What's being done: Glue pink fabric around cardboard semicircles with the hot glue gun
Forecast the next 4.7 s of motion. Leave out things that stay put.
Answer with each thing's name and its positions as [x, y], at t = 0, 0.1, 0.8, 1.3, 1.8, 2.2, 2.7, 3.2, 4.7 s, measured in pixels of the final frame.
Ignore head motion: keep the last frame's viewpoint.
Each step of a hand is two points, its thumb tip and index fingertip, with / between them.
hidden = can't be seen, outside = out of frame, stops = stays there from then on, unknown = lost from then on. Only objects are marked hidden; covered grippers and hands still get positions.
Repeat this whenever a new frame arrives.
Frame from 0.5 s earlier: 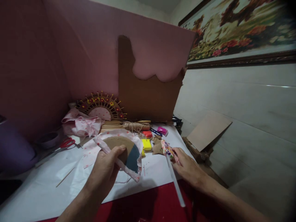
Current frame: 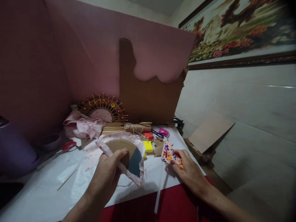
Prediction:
floral hot glue gun: [170, 155] [176, 155] [179, 161] [172, 160] [178, 159] stops
cardboard semicircle wrapped in pink fabric: [125, 154] [126, 155] [127, 156] [130, 158] [132, 159] [132, 158] [132, 160] [132, 159] [135, 160]
left hand: [129, 149]/[127, 153] [129, 150]/[126, 154] [130, 150]/[129, 152] [133, 151]/[133, 153] [134, 153]/[142, 151] [135, 154]/[148, 155] [136, 155]/[145, 155] [138, 154]/[141, 151] [142, 154]/[146, 153]
right hand: [175, 160]/[172, 153] [180, 161]/[178, 154] [185, 167]/[182, 160] [178, 162]/[174, 156] [148, 154]/[149, 169] [151, 158]/[150, 179] [152, 158]/[152, 181] [150, 157]/[151, 182] [154, 149]/[151, 167]

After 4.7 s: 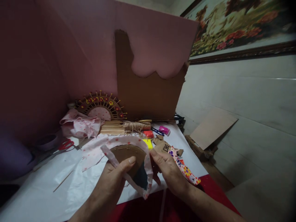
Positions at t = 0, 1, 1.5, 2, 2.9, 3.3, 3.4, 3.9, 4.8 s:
cardboard semicircle wrapped in pink fabric: [132, 162] [137, 167] [138, 170] [134, 165] [141, 171] [142, 167] [143, 169] [141, 174] [140, 178]
left hand: [138, 156]/[144, 153] [143, 160]/[149, 161] [141, 158]/[143, 170] [138, 153]/[142, 155] [149, 164]/[150, 176] [150, 167]/[152, 173] [150, 166]/[152, 169] [147, 164]/[148, 163] [146, 165]/[148, 161]
right hand: [152, 149]/[149, 169] [151, 153]/[154, 175] [147, 160]/[156, 178] [150, 155]/[154, 178] [154, 150]/[152, 160] [154, 153]/[154, 161] [154, 154]/[154, 161] [155, 150]/[152, 159] [148, 156]/[155, 168]

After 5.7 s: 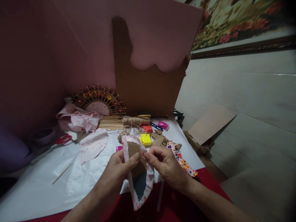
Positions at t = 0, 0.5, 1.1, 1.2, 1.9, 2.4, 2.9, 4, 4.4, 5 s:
cardboard semicircle wrapped in pink fabric: [138, 170] [141, 166] [144, 169] [144, 170] [143, 176] [143, 176] [141, 176] [138, 151] [144, 156] [149, 165]
left hand: [142, 153]/[144, 156] [138, 148]/[139, 149] [144, 157]/[148, 152] [144, 158]/[148, 152] [145, 159]/[148, 152] [147, 158]/[147, 155] [144, 155]/[145, 151] [134, 145]/[135, 139] [141, 155]/[145, 150] [147, 159]/[151, 160]
right hand: [145, 153]/[152, 165] [146, 153]/[153, 163] [150, 147]/[154, 160] [150, 149]/[154, 161] [146, 157]/[152, 165] [155, 147]/[153, 164] [145, 156]/[148, 163] [146, 149]/[147, 155] [154, 155]/[155, 160] [158, 151]/[161, 159]

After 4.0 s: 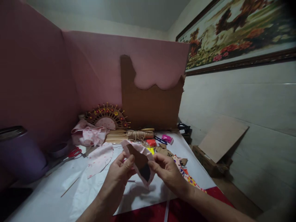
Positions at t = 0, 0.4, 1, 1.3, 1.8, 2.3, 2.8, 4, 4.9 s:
floral hot glue gun: [181, 171] [181, 171] [181, 171] [181, 171] [181, 171] [181, 171] [181, 171] [181, 171] [197, 164]
cardboard semicircle wrapped in pink fabric: [141, 163] [146, 167] [151, 177] [152, 178] [152, 180] [153, 183] [155, 184] [141, 176] [145, 192]
left hand: [137, 156]/[139, 151] [143, 166]/[148, 161] [149, 171]/[153, 173] [150, 172]/[154, 171] [140, 173]/[156, 172] [142, 176]/[156, 172] [155, 180]/[156, 183] [137, 157]/[137, 163] [149, 169]/[151, 171]
right hand: [148, 161]/[149, 168] [155, 166]/[157, 173] [159, 162]/[163, 171] [159, 166]/[161, 172] [174, 159]/[164, 169] [170, 170]/[165, 167] [160, 166]/[163, 176] [178, 145]/[174, 150] [187, 182]/[184, 181]

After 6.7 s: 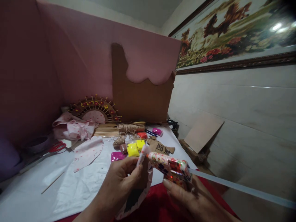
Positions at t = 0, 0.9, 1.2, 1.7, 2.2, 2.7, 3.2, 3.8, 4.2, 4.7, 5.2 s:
floral hot glue gun: [171, 166] [172, 166] [171, 166] [174, 162] [180, 141] [163, 155] [163, 152] [162, 146] stops
cardboard semicircle wrapped in pink fabric: [139, 183] [139, 183] [139, 184] [138, 182] [134, 178] [133, 174] [138, 174] [141, 177] [141, 179] [140, 183] [140, 181]
left hand: [149, 163]/[152, 172] [147, 160]/[148, 168] [147, 161]/[148, 169] [146, 161]/[149, 167] [139, 155]/[140, 158] [136, 153]/[139, 152] [139, 157]/[144, 156] [145, 160]/[150, 161] [145, 162]/[149, 162] [146, 161]/[149, 164] [145, 161]/[147, 159]
right hand: [164, 179]/[153, 162] [166, 179]/[155, 161] [166, 181]/[154, 165] [167, 177]/[166, 182] [176, 151]/[174, 150] [166, 159]/[166, 153] [143, 145]/[147, 155] [148, 150]/[150, 163] [145, 151]/[149, 167] [143, 156]/[145, 165] [145, 155]/[145, 165]

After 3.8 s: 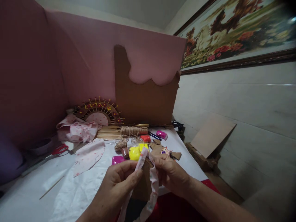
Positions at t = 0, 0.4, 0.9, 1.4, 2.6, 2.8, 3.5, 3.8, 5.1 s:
cardboard semicircle wrapped in pink fabric: [141, 188] [140, 191] [140, 195] [139, 192] [140, 194] [139, 191] [143, 201] [143, 201] [136, 195]
left hand: [146, 169]/[151, 169] [146, 171]/[151, 170] [147, 170]/[151, 172] [146, 169]/[149, 167] [143, 164]/[144, 166] [147, 168]/[147, 174] [149, 171]/[150, 183] [149, 171]/[150, 180] [145, 166]/[146, 172]
right hand: [150, 157]/[152, 171] [147, 158]/[151, 176] [145, 163]/[146, 173] [146, 162]/[147, 173] [146, 166]/[145, 170] [149, 160]/[147, 168] [150, 163]/[150, 167] [152, 169]/[148, 171] [161, 178]/[151, 169]

